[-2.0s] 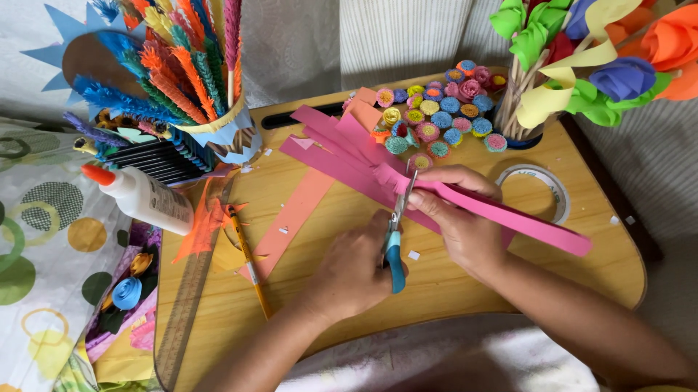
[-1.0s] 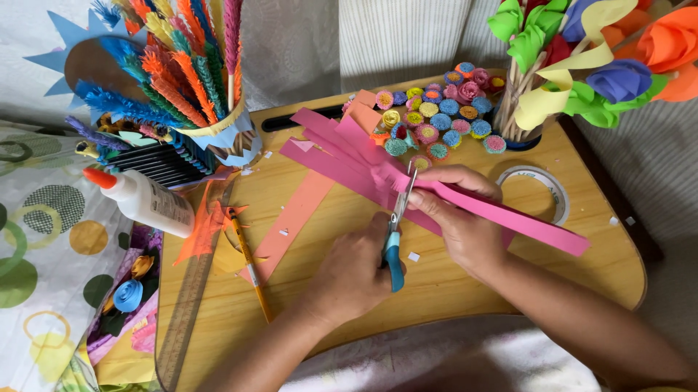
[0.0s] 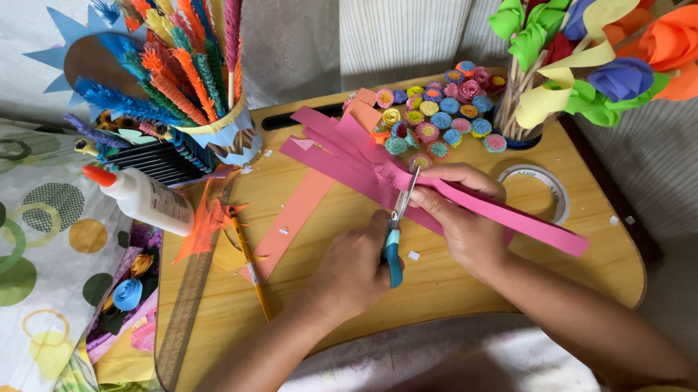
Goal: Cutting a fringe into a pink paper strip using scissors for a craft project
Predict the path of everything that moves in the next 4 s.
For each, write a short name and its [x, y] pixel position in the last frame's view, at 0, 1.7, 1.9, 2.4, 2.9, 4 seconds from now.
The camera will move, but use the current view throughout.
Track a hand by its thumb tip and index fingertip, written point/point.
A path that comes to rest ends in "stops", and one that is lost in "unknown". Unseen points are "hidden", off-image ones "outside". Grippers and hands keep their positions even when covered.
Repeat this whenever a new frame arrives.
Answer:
blue-handled scissors: [394, 225] [395, 228] [395, 226] [394, 225] [395, 227] [364, 247]
fringed pink paper strip: [467, 200] [464, 202] [464, 200] [466, 197] [463, 197] [479, 161]
left hand: [394, 263]/[392, 237] [401, 266]/[401, 237] [396, 263]/[393, 235] [394, 260]/[395, 234] [399, 265]/[398, 238] [333, 266]/[341, 229]
right hand: [414, 188]/[424, 171] [412, 190]/[424, 173] [414, 189]/[425, 172] [415, 188]/[424, 169] [416, 192]/[426, 173] [443, 171]/[443, 158]

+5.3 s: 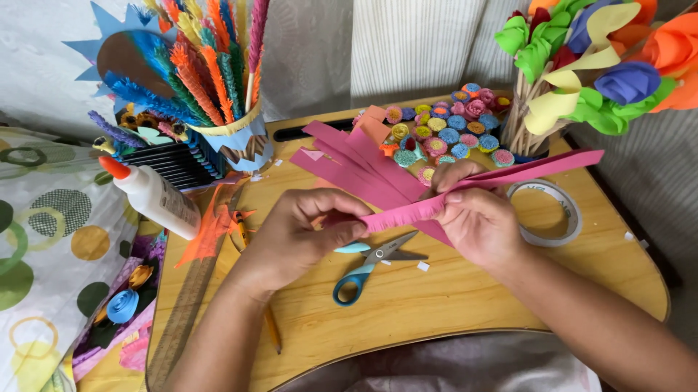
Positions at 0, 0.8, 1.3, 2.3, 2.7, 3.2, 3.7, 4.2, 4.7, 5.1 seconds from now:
blue-handled scissors: [373, 258] [373, 258] [373, 258] [373, 258] [373, 258] [371, 255] [404, 226] [416, 225] [409, 223] [407, 223]
fringed pink paper strip: [471, 185] [459, 184] [462, 177] [478, 180] [484, 178] [484, 179] [507, 169] [497, 179] [483, 192] [478, 194]
left hand: [367, 235]/[374, 221] [317, 219]/[316, 188] [309, 219]/[309, 184] [297, 190]/[294, 172] [351, 276]/[355, 260] [342, 274]/[344, 264] [390, 269]/[388, 247] [426, 271]/[406, 252] [426, 264]/[407, 241] [412, 265]/[402, 242]
right hand: [452, 194]/[445, 187] [465, 186]/[456, 174] [473, 177]/[462, 167] [449, 182]/[440, 169] [442, 177]/[436, 162] [442, 176]/[440, 164] [466, 160]/[475, 148] [456, 175]/[456, 156] [438, 191]/[442, 172] [432, 192]/[440, 175]

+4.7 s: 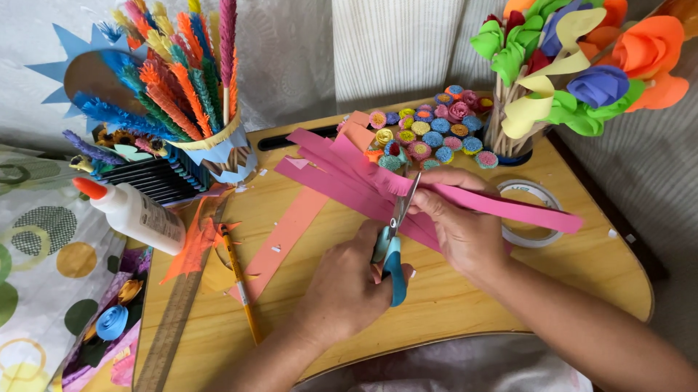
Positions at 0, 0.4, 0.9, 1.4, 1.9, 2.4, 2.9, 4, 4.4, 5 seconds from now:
left hand: [410, 271]/[391, 248] [397, 272]/[386, 250] [405, 272]/[388, 256] [391, 274]/[391, 256] [406, 274]/[390, 259] [406, 273]/[388, 257] [407, 274]/[390, 255] [401, 271]/[387, 253] stops

